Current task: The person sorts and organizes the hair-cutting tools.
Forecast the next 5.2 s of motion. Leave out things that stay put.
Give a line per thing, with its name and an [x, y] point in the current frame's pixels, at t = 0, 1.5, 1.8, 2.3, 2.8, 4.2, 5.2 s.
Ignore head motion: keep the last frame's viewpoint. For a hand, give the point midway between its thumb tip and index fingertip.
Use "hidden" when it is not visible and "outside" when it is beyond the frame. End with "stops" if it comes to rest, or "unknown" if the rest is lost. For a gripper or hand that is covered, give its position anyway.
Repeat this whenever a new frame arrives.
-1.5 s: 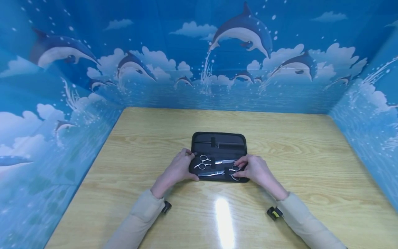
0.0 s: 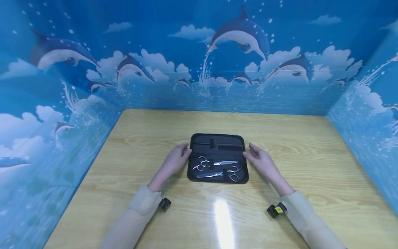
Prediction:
black zippered scissor case: [218, 158] [217, 150] [217, 150] [218, 150] [218, 153] [218, 160] [217, 160]
left hand: [189, 148] [189, 136] [189, 134] [189, 134] [190, 137] [196, 159] [195, 161]
right hand: [246, 147] [245, 139] [245, 138] [246, 137] [248, 140] [240, 157] [228, 164]

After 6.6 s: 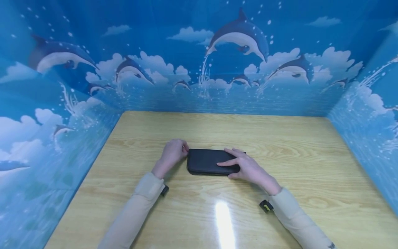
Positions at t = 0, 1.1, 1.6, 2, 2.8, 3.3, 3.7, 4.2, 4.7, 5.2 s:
left hand: [186, 152] [183, 156] [185, 155] [185, 157] [184, 161] [183, 163] [183, 165] [184, 167] [186, 171] [189, 174]

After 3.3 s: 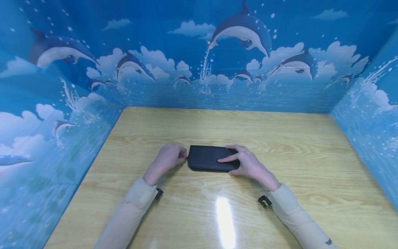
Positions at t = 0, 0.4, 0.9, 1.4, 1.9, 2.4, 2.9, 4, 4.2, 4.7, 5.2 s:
left hand: [184, 160] [184, 161] [185, 164] [187, 167] [190, 171] [192, 172] [194, 172] [198, 173] [199, 173] [200, 173] [202, 173]

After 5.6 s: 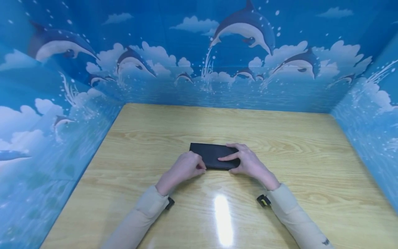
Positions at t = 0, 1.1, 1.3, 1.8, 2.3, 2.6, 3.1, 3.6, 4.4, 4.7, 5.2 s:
left hand: [205, 172] [210, 172] [211, 172] [214, 172] [213, 170] [213, 170] [213, 170] [210, 158] [215, 156] stops
right hand: [224, 166] [224, 166] [224, 166] [224, 166] [222, 166] [217, 170] [213, 171] [213, 172] [218, 171] [221, 171] [225, 172]

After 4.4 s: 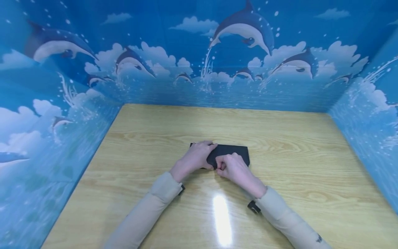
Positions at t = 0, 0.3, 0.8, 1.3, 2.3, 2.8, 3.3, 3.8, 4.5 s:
right hand: [219, 171] [221, 171] [225, 172] [227, 172] [236, 172] [239, 173] [244, 172] [248, 172] [252, 169]

